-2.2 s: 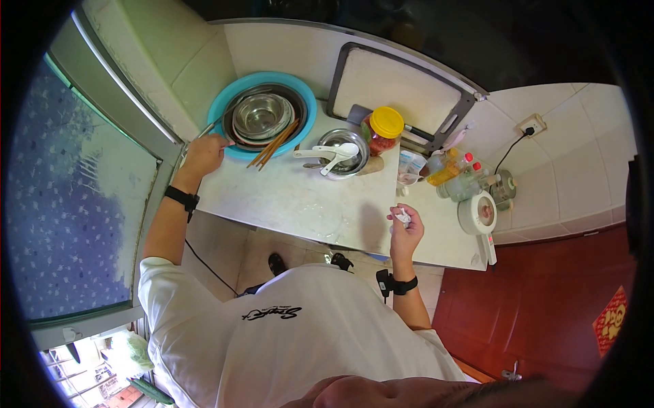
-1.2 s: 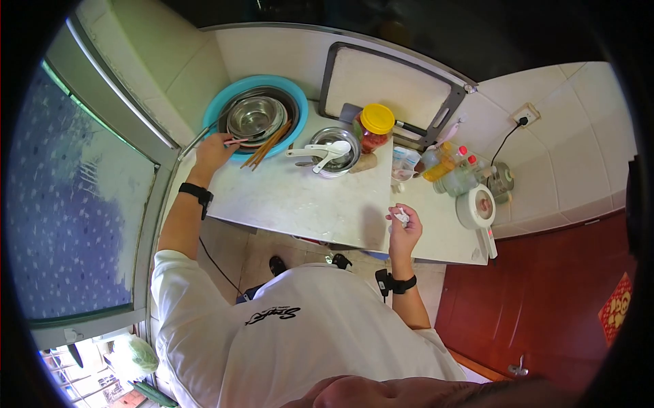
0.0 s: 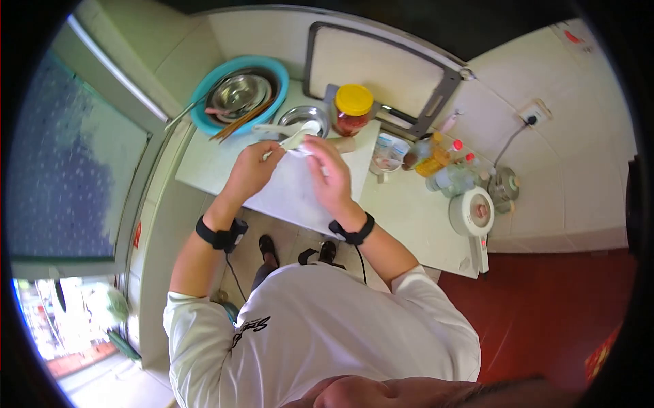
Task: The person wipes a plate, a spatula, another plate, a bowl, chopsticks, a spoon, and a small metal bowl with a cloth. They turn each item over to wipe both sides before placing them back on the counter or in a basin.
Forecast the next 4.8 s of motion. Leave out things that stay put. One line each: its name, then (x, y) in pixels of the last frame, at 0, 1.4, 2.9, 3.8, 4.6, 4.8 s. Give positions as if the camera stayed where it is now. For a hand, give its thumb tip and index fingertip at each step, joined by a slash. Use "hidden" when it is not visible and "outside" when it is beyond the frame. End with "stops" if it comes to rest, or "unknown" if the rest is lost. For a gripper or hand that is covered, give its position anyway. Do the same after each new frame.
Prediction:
crumpled white tissue: (306, 149) (173, 255) (356, 202) (341, 183) (222, 232) (214, 232)
white soup spoon: (296, 138) (181, 247) (226, 120) hidden hidden hidden
white soup spoon: (302, 133) (302, 133) (302, 133) (299, 123) (216, 241) (201, 250)
left hand: (281, 152)/(278, 154) (177, 267)/(190, 267) (237, 108)/(231, 113) (283, 127)/(280, 125) (208, 249)/(210, 265) (196, 265)/(202, 277)
right hand: (311, 156)/(308, 138) (181, 238)/(171, 246) (363, 191)/(359, 188) (352, 178)/(350, 169) (238, 235)/(225, 232) (225, 232)/(213, 230)

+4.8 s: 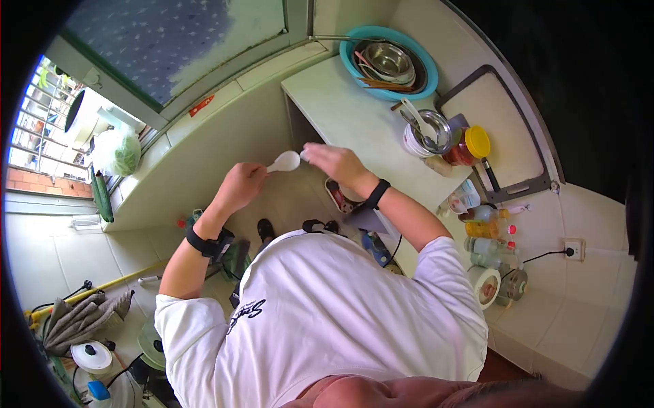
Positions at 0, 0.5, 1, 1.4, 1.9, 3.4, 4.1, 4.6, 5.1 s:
crumpled white tissue: (305, 155) (269, 145) (303, 134) (285, 143) (397, 191) (430, 204) (433, 207) (332, 167) (263, 200)
white soup spoon: (284, 162) (276, 140) (276, 147) (286, 153) (389, 66) (405, 77) (405, 77) (405, 77) hidden
metal spoon: (442, 124) (442, 124) (442, 124) (442, 124) (442, 124) (442, 124) (453, 145) (344, 173) (233, 201)
left hand: (267, 172)/(263, 187) (257, 155)/(265, 161) (257, 159)/(259, 163) (271, 158)/(273, 163) (368, 60)/(360, 69) (420, 115)/(420, 107) (409, 122)/(414, 122) (304, 174)/(319, 164) (216, 196)/(224, 189)
right hand: (315, 163)/(306, 153) (294, 130)/(274, 132) (306, 131)/(302, 125) (300, 152)/(289, 141) (400, 199)/(402, 191) (428, 212)/(433, 205) (435, 207)/(436, 201) (338, 178)/(338, 168) (271, 208)/(266, 198)

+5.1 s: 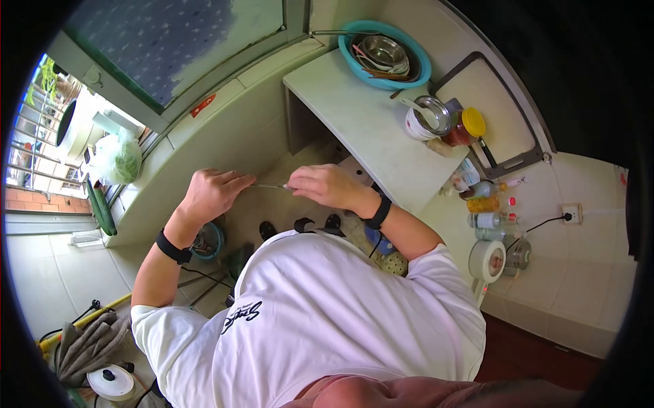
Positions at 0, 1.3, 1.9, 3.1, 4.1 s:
crumpled white tissue: (288, 188) (336, 143) (333, 141) (459, 213) (449, 194)
metal spoon: (270, 186) (307, 146) (316, 148) (410, 67) (409, 69)
left hand: (239, 188)/(249, 179) (277, 167)/(289, 170) (289, 162)/(299, 166) (404, 77)/(404, 64) (419, 114)/(424, 99)
right hand: (296, 196)/(291, 186) (343, 135)/(335, 135) (338, 130)/(326, 132) (462, 207)/(458, 205) (452, 187)/(448, 186)

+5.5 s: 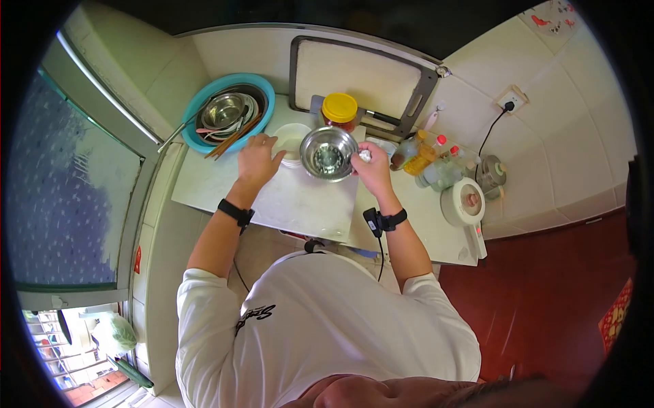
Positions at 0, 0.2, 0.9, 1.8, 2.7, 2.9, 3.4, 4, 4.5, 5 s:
crumpled white tissue: (365, 155) (354, 188) (349, 194) (343, 188) (341, 185) (339, 184) (342, 179) (275, 232) (247, 248) (219, 264)
small steel bowl: (329, 154) (321, 191) (319, 202) (314, 203) (311, 197) (312, 197) (311, 194) (205, 261) (208, 300) (206, 281)
left hand: (280, 149)/(276, 138) (298, 190)/(292, 180) (302, 196)/(293, 193) (297, 196)/(288, 192) (291, 193)/(285, 185) (292, 192)/(286, 184) (294, 188)/(286, 190) (197, 273)/(196, 250) (192, 298)/(193, 286) (192, 291)/(186, 276)
right hand: (352, 155)/(353, 151) (341, 188)/(342, 184) (336, 198)/(340, 193) (333, 191)/(337, 187) (328, 188)/(332, 185) (328, 188)/(332, 185) (330, 182)/(333, 182) (273, 229)/(263, 221) (207, 306)/(193, 296) (217, 318)/(204, 294)

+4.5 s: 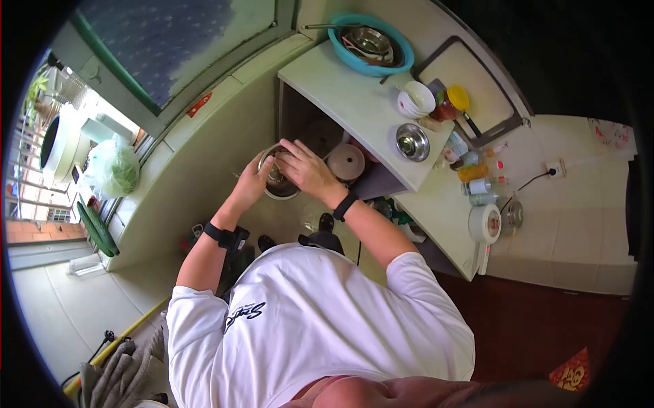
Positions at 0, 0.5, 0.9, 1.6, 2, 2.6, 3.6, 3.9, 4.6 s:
crumpled white tissue: (369, 141) (342, 137) (318, 134) (308, 157) (327, 159) (316, 177) (316, 168) (320, 158) (330, 137)
small steel bowl: (278, 172) (304, 148) (303, 138) (308, 138) (313, 163) (307, 178) (310, 173) (308, 152) (289, 174)
left hand: (271, 158)/(272, 151) (290, 146)/(290, 130) (286, 133)/(288, 125) (285, 131)/(287, 122) (306, 146)/(299, 143) (297, 177)/(302, 161) (304, 173)/(299, 153) (294, 160)/(285, 133) (282, 168)/(285, 160)
right hand: (283, 175)/(276, 157) (288, 192)/(292, 160) (322, 151)/(316, 133) (323, 173)/(312, 161) (340, 175)/(330, 168) (329, 186)/(319, 181) (331, 179)/(323, 174) (306, 187)/(299, 179) (342, 151)/(333, 140)

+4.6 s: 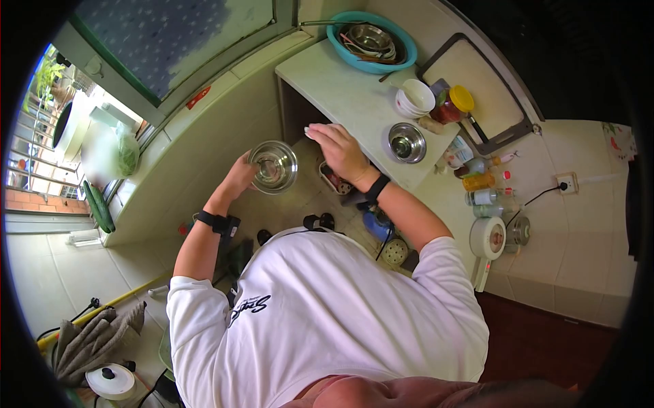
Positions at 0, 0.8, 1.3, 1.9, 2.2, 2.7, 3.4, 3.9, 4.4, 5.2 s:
crumpled white tissue: (308, 132) (298, 165) (292, 183) (310, 164) (320, 153) (279, 149) (297, 163) (308, 171) (304, 159) (296, 135)
small steel bowl: (272, 167) (291, 150) (284, 158) (286, 158) (290, 142) (296, 146) (292, 138) (288, 143) (287, 158) (290, 161)
left hand: (264, 161)/(270, 153) (274, 141)/(278, 134) (270, 147)/(269, 142) (268, 151)/(270, 139) (276, 145)/(258, 130) (279, 146)/(293, 153) (279, 145)/(282, 158) (301, 178)/(293, 172) (265, 140)/(283, 150) (268, 135)/(287, 144)
right hand: (320, 146)/(309, 134) (269, 197)/(277, 160) (300, 193)/(291, 181) (304, 145)/(304, 139) (307, 149)/(307, 147) (293, 168)/(289, 146) (305, 133)/(280, 139) (311, 148)/(291, 156) (294, 171)/(292, 147) (295, 160)/(301, 130)

